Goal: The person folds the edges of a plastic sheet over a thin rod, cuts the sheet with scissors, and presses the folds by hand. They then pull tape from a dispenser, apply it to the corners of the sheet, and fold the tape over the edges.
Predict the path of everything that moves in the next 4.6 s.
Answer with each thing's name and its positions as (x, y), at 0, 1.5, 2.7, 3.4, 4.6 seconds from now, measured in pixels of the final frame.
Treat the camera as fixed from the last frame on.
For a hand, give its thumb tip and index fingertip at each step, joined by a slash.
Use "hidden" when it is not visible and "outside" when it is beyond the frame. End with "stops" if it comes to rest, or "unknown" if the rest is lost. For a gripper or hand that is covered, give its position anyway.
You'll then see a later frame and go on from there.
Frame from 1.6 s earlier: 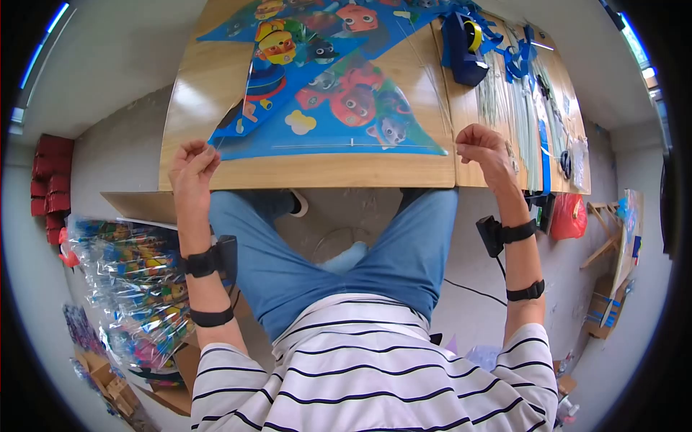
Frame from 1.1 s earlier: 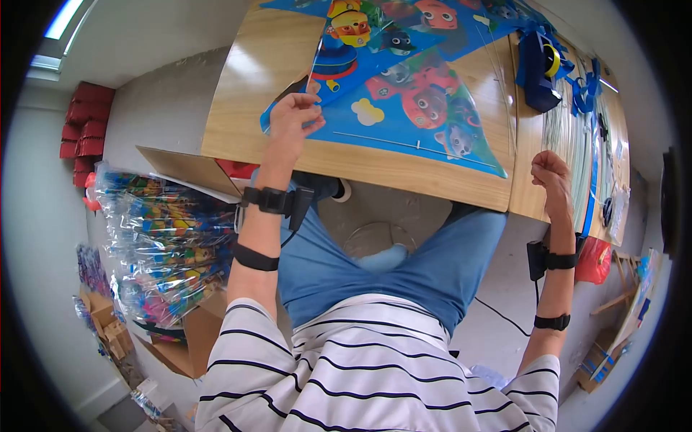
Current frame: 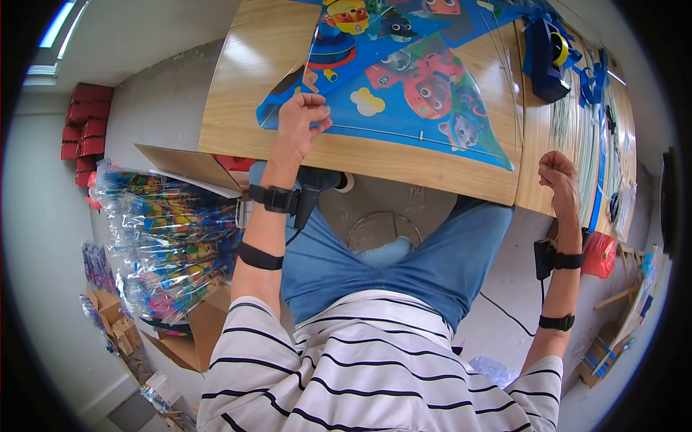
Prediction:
long strip of clear tape: hidden (411, 133) (400, 129) (350, 118) (385, 128)
left hand: (326, 108)/(322, 100) (286, 103)/(281, 96) (268, 108)/(265, 100) (215, 125)/(211, 115) (247, 117)/(243, 108)
right hand: (543, 168)/(543, 165) (512, 148)/(512, 146) (504, 135)/(503, 133) (459, 119)/(458, 117) (484, 137)/(484, 137)

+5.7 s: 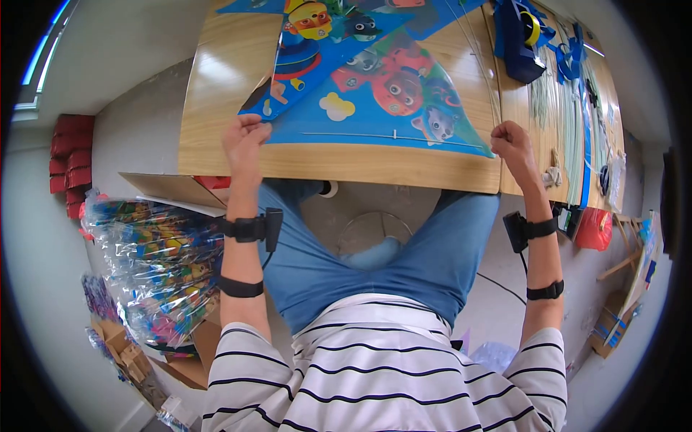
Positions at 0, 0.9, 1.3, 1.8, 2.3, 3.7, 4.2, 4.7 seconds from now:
left hand: (269, 125)/(259, 117) (278, 121)/(270, 116) (276, 121)/(267, 115) (278, 122)/(270, 117) (279, 122)/(271, 116) (280, 130)/(273, 121) (284, 129)/(276, 122) (286, 131)/(276, 124)

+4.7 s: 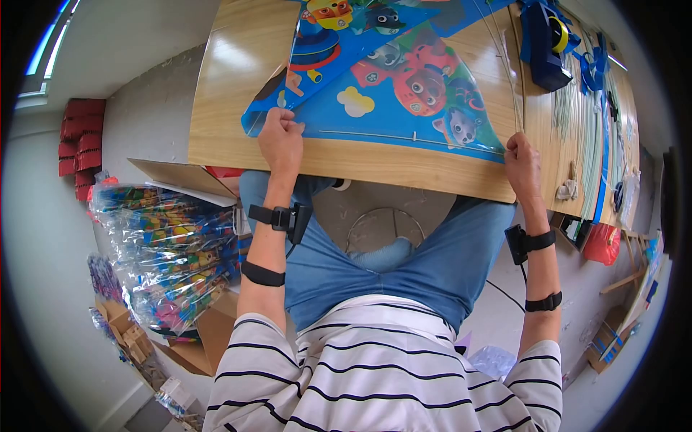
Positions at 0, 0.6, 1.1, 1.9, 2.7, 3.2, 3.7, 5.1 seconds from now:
left hand: (301, 125)/(290, 117) (300, 126)/(290, 119) (299, 127)/(284, 123) (342, 168)/(331, 130) (331, 180)/(310, 119) (330, 186)/(320, 123) (379, 195)/(386, 132) (397, 197)/(412, 138)
right hand: (513, 151)/(513, 147) (515, 151)/(513, 148) (511, 156)/(518, 153) (403, 159)/(413, 125) (327, 173)/(339, 126) (360, 180)/(385, 133) (410, 178)/(445, 138) (425, 185)/(452, 144)

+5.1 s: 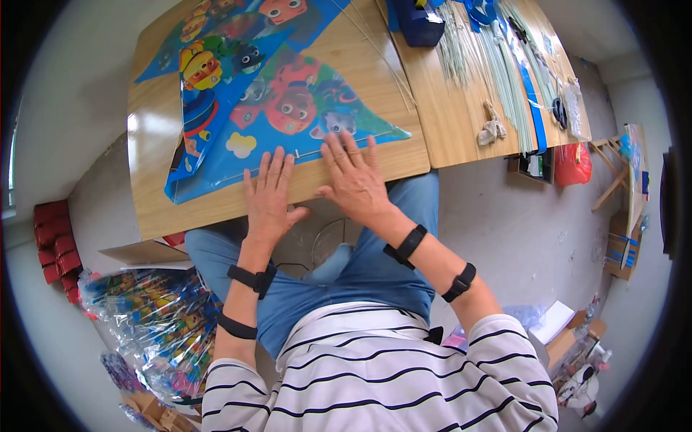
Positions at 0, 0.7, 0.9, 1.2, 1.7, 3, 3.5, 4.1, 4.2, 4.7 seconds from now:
blue cartoon-printed plastic kite sheet: (252, 89) (260, 99) (260, 98) (261, 98) (273, 75) (262, 96) (260, 99) stops
thin rod with white connector: (298, 156) (291, 180) (290, 182) (291, 181) (290, 181) (293, 180) (289, 182) stops
dark-handled scissors: (559, 110) (559, 110) (559, 110) (559, 110) (559, 110) (586, 103) (476, 177) (437, 194) stops
left hand: (305, 212)/(290, 156) (297, 222)/(284, 179) (313, 212)/(302, 184) (378, 202)/(381, 199) (380, 179)/(386, 183) (392, 178)/(395, 181) (392, 179)/(394, 179) (394, 180)/(396, 179) (392, 178)/(395, 178) (388, 174)/(392, 176)
right hand: (320, 191)/(328, 145) (410, 177)/(414, 183) (405, 178)/(404, 187) (409, 174)/(405, 182) (569, 131)/(571, 132) (589, 112)/(581, 104) (477, 210)/(470, 191) (439, 211)/(452, 218) stops

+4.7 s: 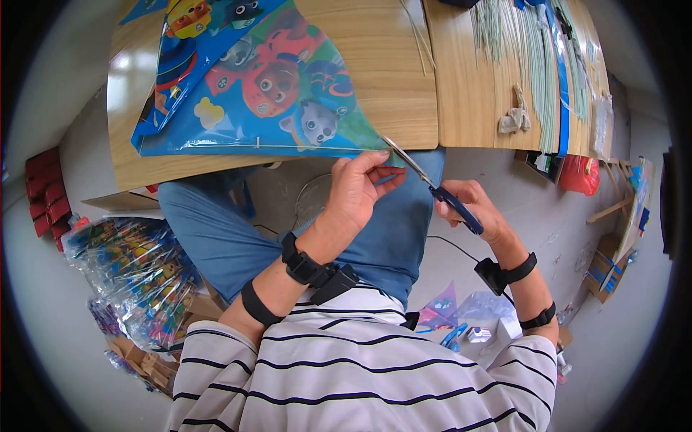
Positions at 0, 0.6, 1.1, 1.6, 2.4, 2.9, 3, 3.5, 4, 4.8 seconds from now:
blue cartoon-printed plastic kite sheet: (237, 49) (236, 49) (237, 49) (237, 48) (252, 26) (252, 26) (252, 26) (246, 38) (249, 36) (208, 48)
thin rod with white connector: (258, 145) (259, 146) (259, 145) (259, 144) (301, 124) (301, 124) (301, 124) (282, 129) (287, 129) (242, 130)
dark-handled scissors: (435, 188) (434, 190) (433, 190) (433, 189) (583, 132) (578, 127) (579, 127) (581, 134) stops
right hand: (433, 208)/(445, 213) (429, 206)/(444, 216) (428, 206)/(443, 217) (428, 204)/(442, 216) (584, 139)/(588, 143) (579, 127)/(584, 137) (580, 128)/(585, 135) (293, 164)/(298, 109) (291, 169)/(293, 110) (301, 154)/(318, 100)

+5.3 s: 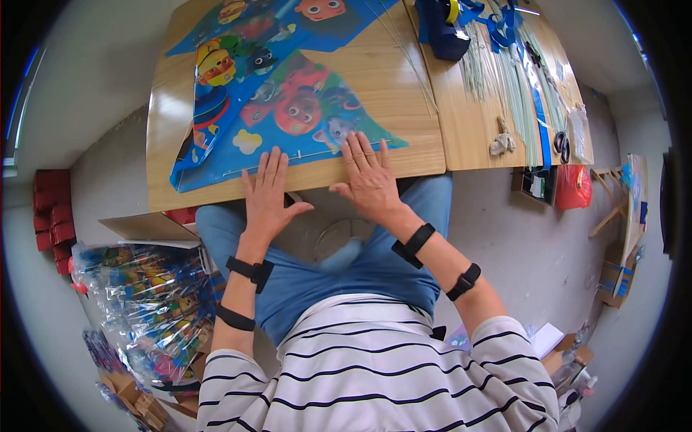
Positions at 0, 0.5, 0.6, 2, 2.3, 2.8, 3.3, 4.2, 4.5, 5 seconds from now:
short piece of clear tape: hidden hidden hidden (458, 62) (358, 104) (299, 149) (301, 153) (301, 153) (304, 154) hidden
left hand: (310, 208)/(284, 155) (316, 207)/(284, 156) (319, 207)/(285, 156) (315, 199)/(288, 155) (312, 193)/(287, 161) (325, 198)/(300, 166) (323, 192)/(300, 156) (324, 191)/(302, 156) (324, 192)/(303, 159) (330, 191)/(308, 157)
right hand: (338, 186)/(351, 141) (431, 115)/(445, 103) (463, 69)/(471, 64) (459, 68)/(459, 67) (363, 102)/(365, 102) (308, 141)/(309, 141) (307, 141)/(307, 143) (309, 143)/(317, 132) (309, 146)/(318, 137) (458, 33)/(470, 37)

